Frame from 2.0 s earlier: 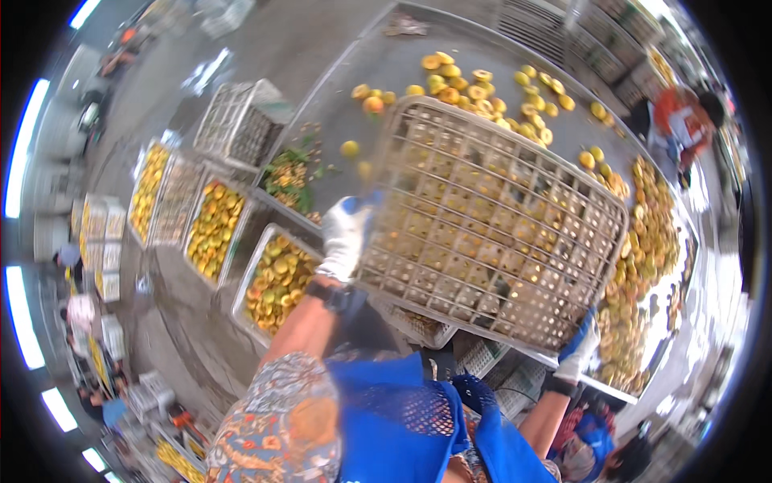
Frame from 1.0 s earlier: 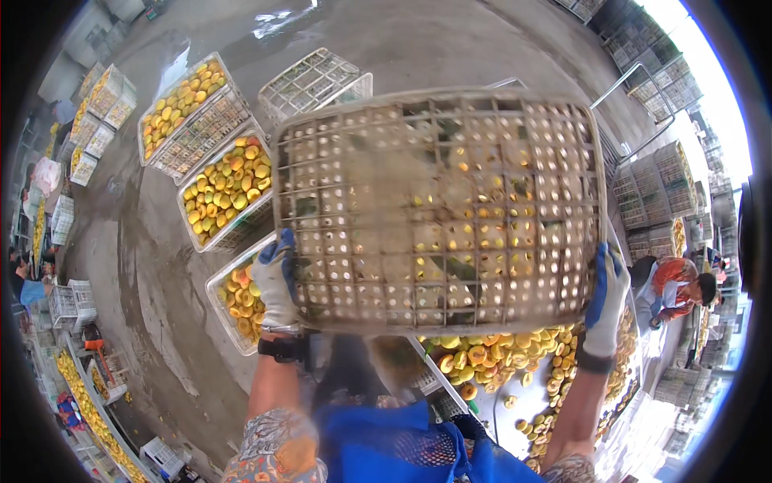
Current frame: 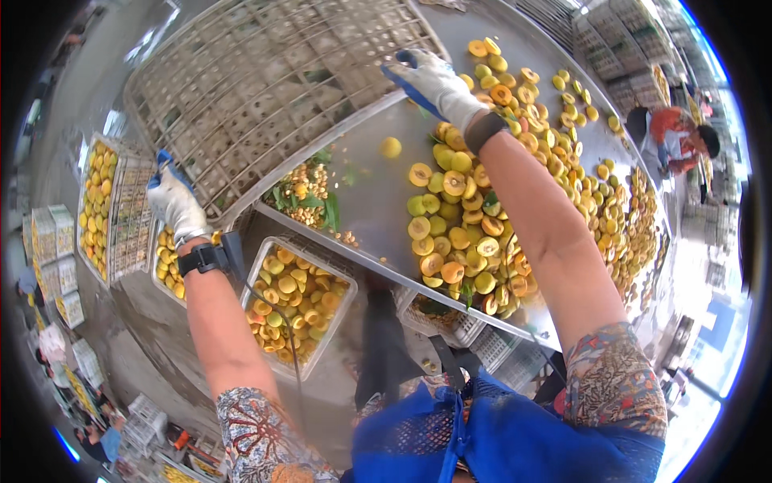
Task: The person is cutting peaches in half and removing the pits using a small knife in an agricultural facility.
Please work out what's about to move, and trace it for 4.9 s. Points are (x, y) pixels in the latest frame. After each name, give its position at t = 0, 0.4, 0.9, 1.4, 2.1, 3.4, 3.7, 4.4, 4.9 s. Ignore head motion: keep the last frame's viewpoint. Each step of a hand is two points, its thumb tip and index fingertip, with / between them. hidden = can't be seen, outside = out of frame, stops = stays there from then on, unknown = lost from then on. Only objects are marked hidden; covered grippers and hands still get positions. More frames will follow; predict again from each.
perforated plastic crate: (283, 97) (303, 77) stops
red-blushed peach, split to a half: (430, 97) (430, 97) (430, 97) (413, 93) (516, 224) (552, 339) (550, 322) hidden hidden
orange peach half: hidden hidden hidden hidden hidden (548, 348) (558, 313) hidden hidden
left hand: (165, 154)/(173, 175) (154, 200)/(154, 200) (356, 214)/(345, 203) (404, 97)/(402, 74) (501, 238)/(492, 192) (544, 314)/(532, 314) (545, 288)/(539, 306) (545, 324)/(526, 341) (522, 366)/(509, 364)
right hand: (386, 67)/(401, 54) (505, 173)/(497, 168) (486, 327)/(484, 320) (409, 369)/(406, 373) (516, 300)/(506, 296) (557, 339)/(557, 325) (573, 320)/(558, 312) (535, 360)/(542, 339) (530, 368)/(532, 360)

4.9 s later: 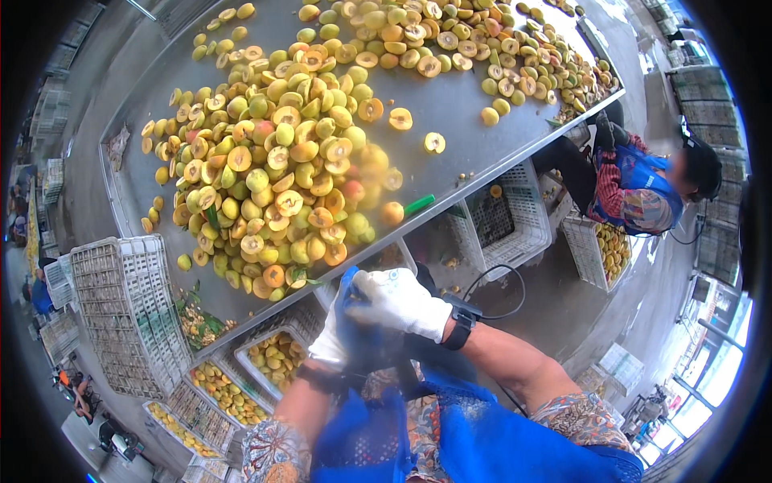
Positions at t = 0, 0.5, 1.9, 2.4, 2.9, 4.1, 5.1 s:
red-blushed peach, split to a half: hidden (380, 295) (299, 314) (286, 313) (322, 330) (316, 342) (349, 320)
small folding stool: (368, 334) (368, 334) (368, 334) (368, 334) (368, 334) (368, 334) (391, 337)
left hand: (380, 296)/(384, 296) (382, 283)/(384, 270) (279, 308)/(299, 297) (272, 311)/(290, 298) (311, 324)/(327, 316) (302, 336)/(319, 328) (346, 309)/(357, 312)
right hand: (351, 312)/(364, 291) (385, 293)/(384, 277) (382, 280)/(386, 271) (365, 279)/(370, 267) (378, 303)/(383, 296) (442, 261)/(446, 258) (399, 326)/(402, 319)

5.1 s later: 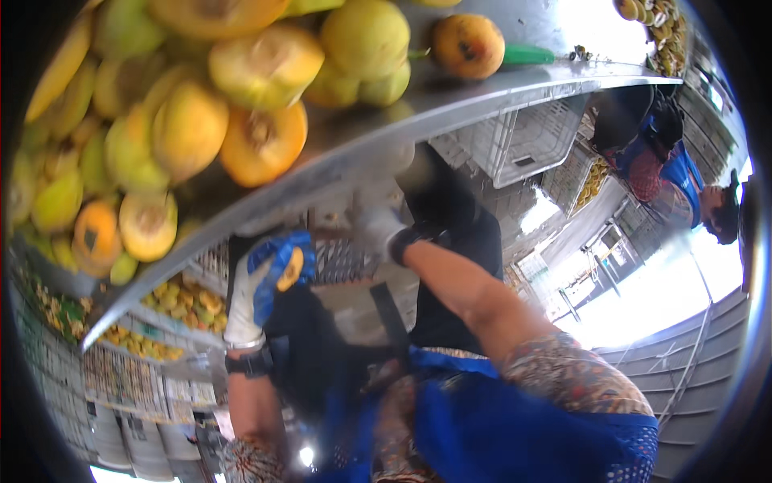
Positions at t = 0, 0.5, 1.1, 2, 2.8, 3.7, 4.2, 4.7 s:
red-blushed peach, split to a half: (289, 268) (278, 238) (264, 244) (239, 256) (254, 244) (264, 286) (287, 271) (289, 292)
green-handled pitting knife: (528, 56) (528, 56) (528, 56) hidden (512, 44) (333, 285) (331, 250) (324, 255)
small folding stool: (341, 251) (331, 262) hidden hidden hidden hidden hidden hidden
left hand: (280, 246)/(299, 238) (296, 248)/(293, 219) (268, 199)/(271, 178) (198, 263)/(246, 218) (218, 243)/(265, 204) (218, 308)/(262, 269) (252, 304)/(264, 240) (265, 323)/(266, 266)
right hand: (353, 231)/(355, 217) (313, 244)/(311, 242) (290, 198)/(287, 195) (581, 68)/(589, 32) (529, 52)/(540, 34) (352, 308)/(342, 277) (331, 279)/(320, 247) (322, 281)/(320, 252)

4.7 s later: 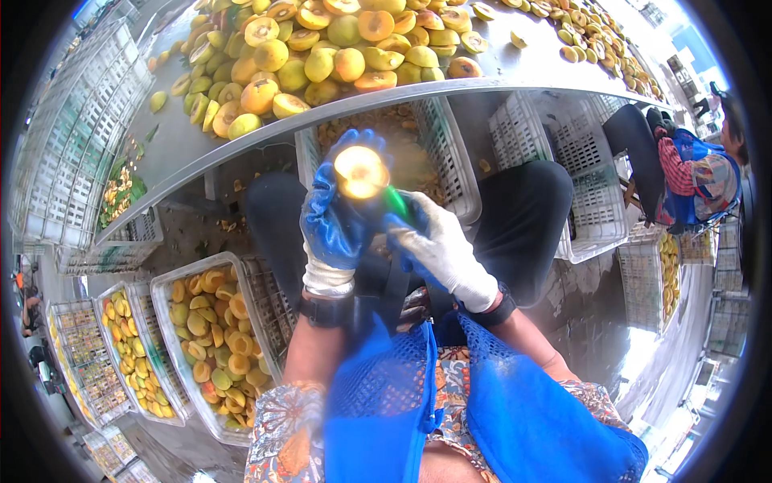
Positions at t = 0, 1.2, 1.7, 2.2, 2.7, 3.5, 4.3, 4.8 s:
red-blushed peach, split to a half: (359, 173) (351, 192) (353, 199) (357, 200) (362, 200) (369, 203) (350, 186) (214, 225)
green-handled pitting knife: (397, 203) (372, 211) (367, 222) (370, 220) (368, 223) (375, 225) (405, 193) (402, 203)
left hand: (327, 169)/(355, 134) (316, 167)/(356, 151) (334, 165)/(357, 171) (339, 164)/(360, 172) (343, 167)/(366, 177) (355, 166)/(378, 182) (325, 158)/(358, 157) (185, 211)/(203, 189)
right hand: (389, 224)/(394, 200) (366, 231)/(382, 218) (361, 238)/(376, 235) (361, 234)/(368, 249) (359, 234)/(368, 255) (375, 238)/(376, 257) (415, 197)/(409, 227) (395, 213)/(406, 222)

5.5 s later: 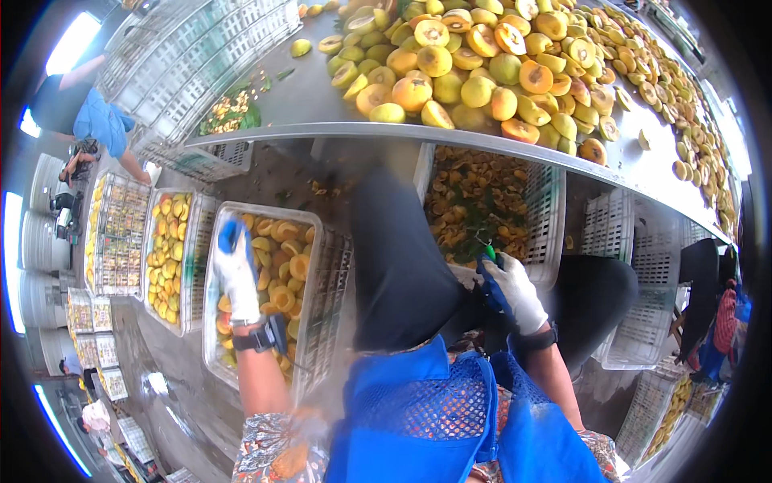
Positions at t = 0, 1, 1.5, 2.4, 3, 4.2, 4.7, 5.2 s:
green-handled pitting knife: (490, 252) (498, 190) (482, 257) (464, 264) (466, 272) (494, 257) (489, 264) (496, 248)
yellow-green peach half: (387, 115) (463, 183) (465, 220) (457, 242) (464, 255) hidden hidden hidden
yellow-orange peach half: (374, 100) (374, 100) (374, 100) (374, 100) (374, 100) (374, 100) (370, 95) (363, 124)
left hand: (250, 228)/(238, 221) (432, 177)/(451, 163) (445, 175)/(484, 183) (459, 201)/(477, 223) (481, 223)/(484, 248) (253, 203)/(249, 201) (387, 103)/(361, 79) (351, 110)/(367, 101)
right hand: (487, 262)/(486, 269) (480, 202)/(478, 195) (469, 267)/(484, 265) (453, 274)/(447, 293) (466, 280)/(454, 307) (487, 265)/(496, 272) (483, 270)/(487, 280) (488, 258)/(496, 255)

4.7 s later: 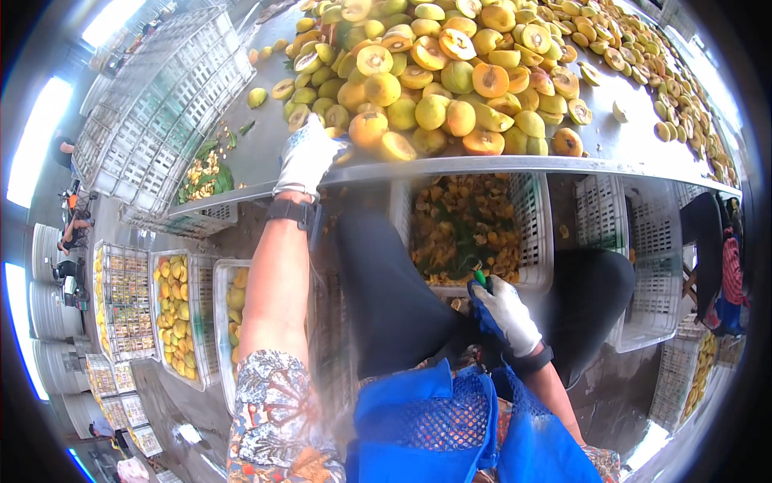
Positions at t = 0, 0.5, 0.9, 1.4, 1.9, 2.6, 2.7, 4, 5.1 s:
green-handled pitting knife: (480, 279) (482, 264) (457, 271) (439, 280) (439, 298) (452, 299) (451, 298) (440, 292) (491, 251)
yellow-orange peach half: (328, 136) (319, 180) (422, 237) (431, 264) (430, 276) (446, 285) (446, 284) (439, 271) (428, 234)
left hand: (347, 142)/(317, 121) (304, 168)/(320, 153) (392, 220)/(415, 204) (406, 235)/(433, 225) (430, 239)/(445, 249) (457, 243)/(465, 260) (458, 241)/(466, 259) (423, 227)/(452, 241) (401, 202)/(434, 200)
right hand: (474, 287)/(481, 294) (475, 277)/(484, 271) (446, 289)/(462, 274) (428, 303)/(446, 291) (432, 312)/(431, 324) (451, 305)/(448, 328) (453, 303)/(448, 328) (446, 295)/(441, 317) (492, 252)/(476, 272)

